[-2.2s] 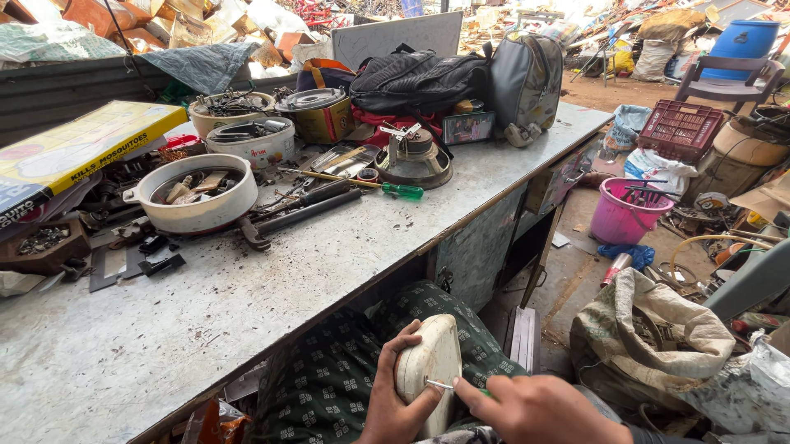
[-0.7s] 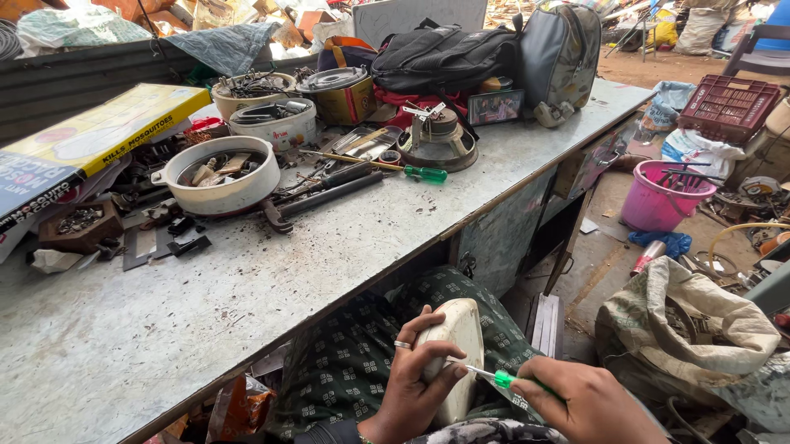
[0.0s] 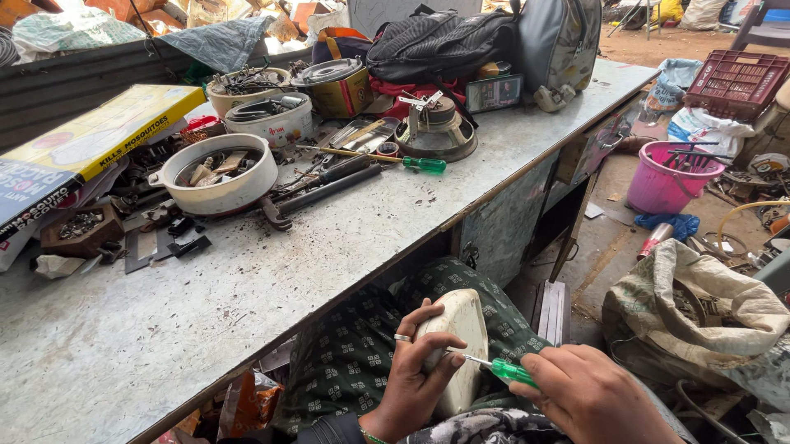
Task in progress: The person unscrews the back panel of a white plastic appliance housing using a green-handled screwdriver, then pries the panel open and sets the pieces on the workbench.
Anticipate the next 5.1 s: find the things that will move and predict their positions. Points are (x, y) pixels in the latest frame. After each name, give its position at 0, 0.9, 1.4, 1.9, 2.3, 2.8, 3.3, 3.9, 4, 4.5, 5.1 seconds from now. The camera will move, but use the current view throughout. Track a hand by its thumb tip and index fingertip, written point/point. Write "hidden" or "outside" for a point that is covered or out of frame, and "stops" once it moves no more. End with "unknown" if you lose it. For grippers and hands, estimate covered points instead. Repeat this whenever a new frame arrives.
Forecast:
right hand: (521, 398)/(529, 364) (530, 394)/(529, 356) (527, 377)/(535, 349) (530, 387)/(521, 357) (524, 392)/(529, 360) (540, 386)/(558, 372) (544, 393)/(521, 358) (531, 396)/(530, 365) (537, 393)/(527, 364) (534, 392)/(538, 363) (529, 394)/(527, 363)

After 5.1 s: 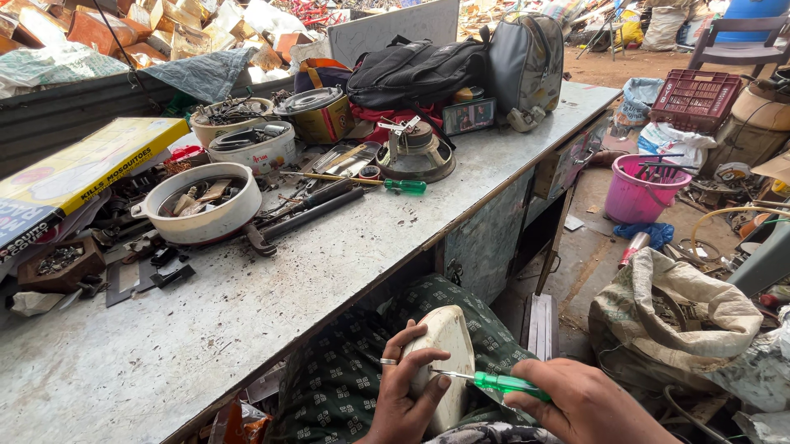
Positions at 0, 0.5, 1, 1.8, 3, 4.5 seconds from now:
left hand: (447, 378)/(446, 364) (443, 375)/(441, 372) (440, 372)/(439, 371) (448, 379)/(434, 341) (448, 384)/(442, 352) (445, 381)/(435, 348)
right hand: (513, 407)/(511, 376) (517, 398)/(525, 370) (514, 403)/(507, 366) (525, 398)/(502, 365) (513, 401)/(534, 386) (512, 397)/(501, 375)

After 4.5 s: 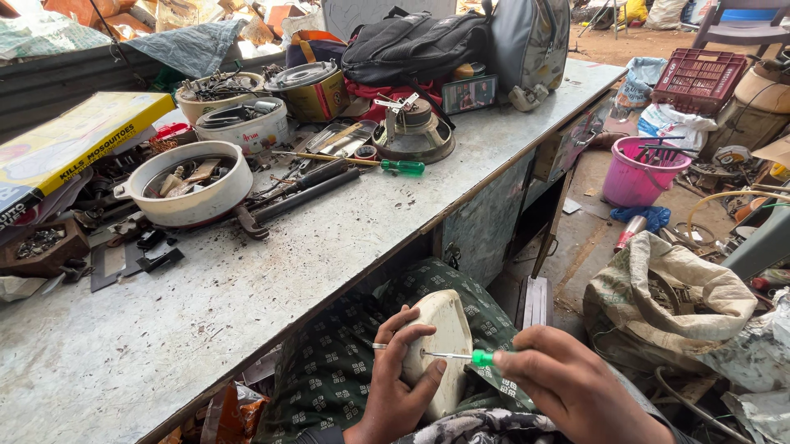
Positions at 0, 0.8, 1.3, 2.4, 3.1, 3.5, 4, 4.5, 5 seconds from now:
right hand: (513, 385)/(503, 363) (512, 382)/(502, 337) (509, 375)/(509, 349) (511, 390)/(502, 364) (510, 383)/(500, 352) stops

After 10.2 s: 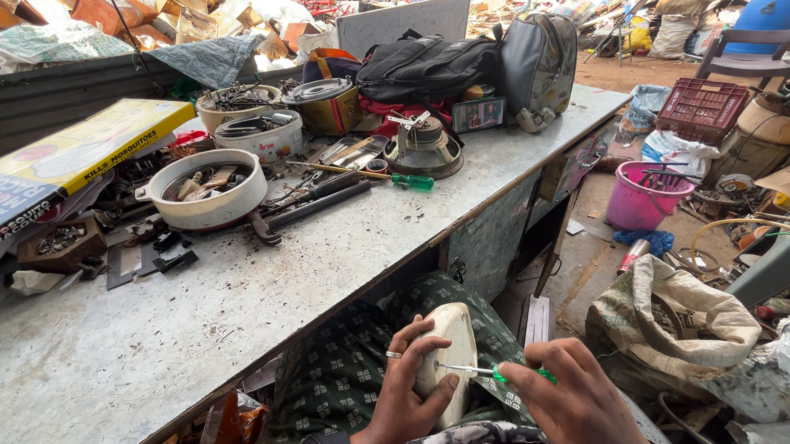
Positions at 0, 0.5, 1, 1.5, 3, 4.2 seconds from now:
green-handled screwdriver: (497, 372) (498, 370) (500, 371) (501, 369) (502, 372) (578, 363)
left hand: (455, 379)/(448, 348) (456, 380)/(448, 348) (454, 381)/(449, 349) (453, 382)/(449, 351) (453, 380)/(448, 347) (435, 390)/(420, 325)
right hand: (516, 397)/(505, 367) (517, 396)/(503, 360) (519, 395)/(504, 357) (523, 392)/(504, 355) (521, 392)/(510, 366) (598, 389)/(593, 348)

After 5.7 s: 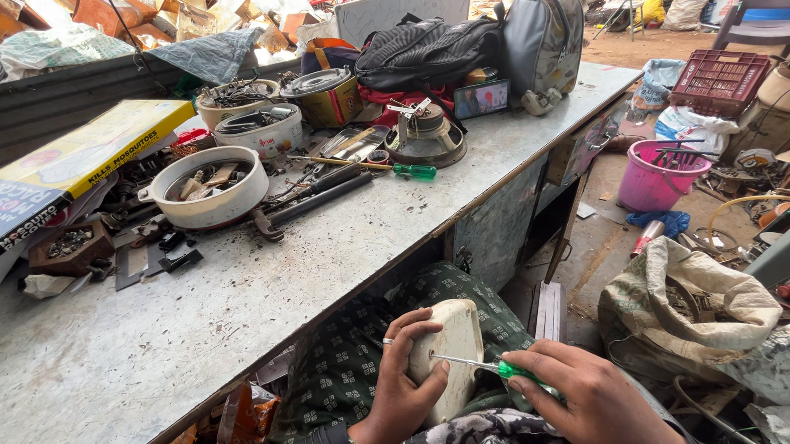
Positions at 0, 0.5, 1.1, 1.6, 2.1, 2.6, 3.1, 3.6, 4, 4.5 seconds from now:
left hand: (444, 371)/(440, 331) (446, 372)/(441, 333) (456, 366)/(453, 343) (456, 369)/(456, 353) (452, 360)/(450, 356) (453, 363)/(451, 360) (452, 363)/(452, 356) (455, 366)/(443, 330) stops
right hand: (517, 389)/(504, 355) (520, 387)/(511, 357) (533, 391)/(506, 358) (528, 397)/(504, 370) (559, 381)/(569, 374) (547, 378)/(542, 357) (520, 389)/(533, 361) (535, 390)/(532, 363) (530, 387)/(525, 346) (526, 388)/(516, 348)

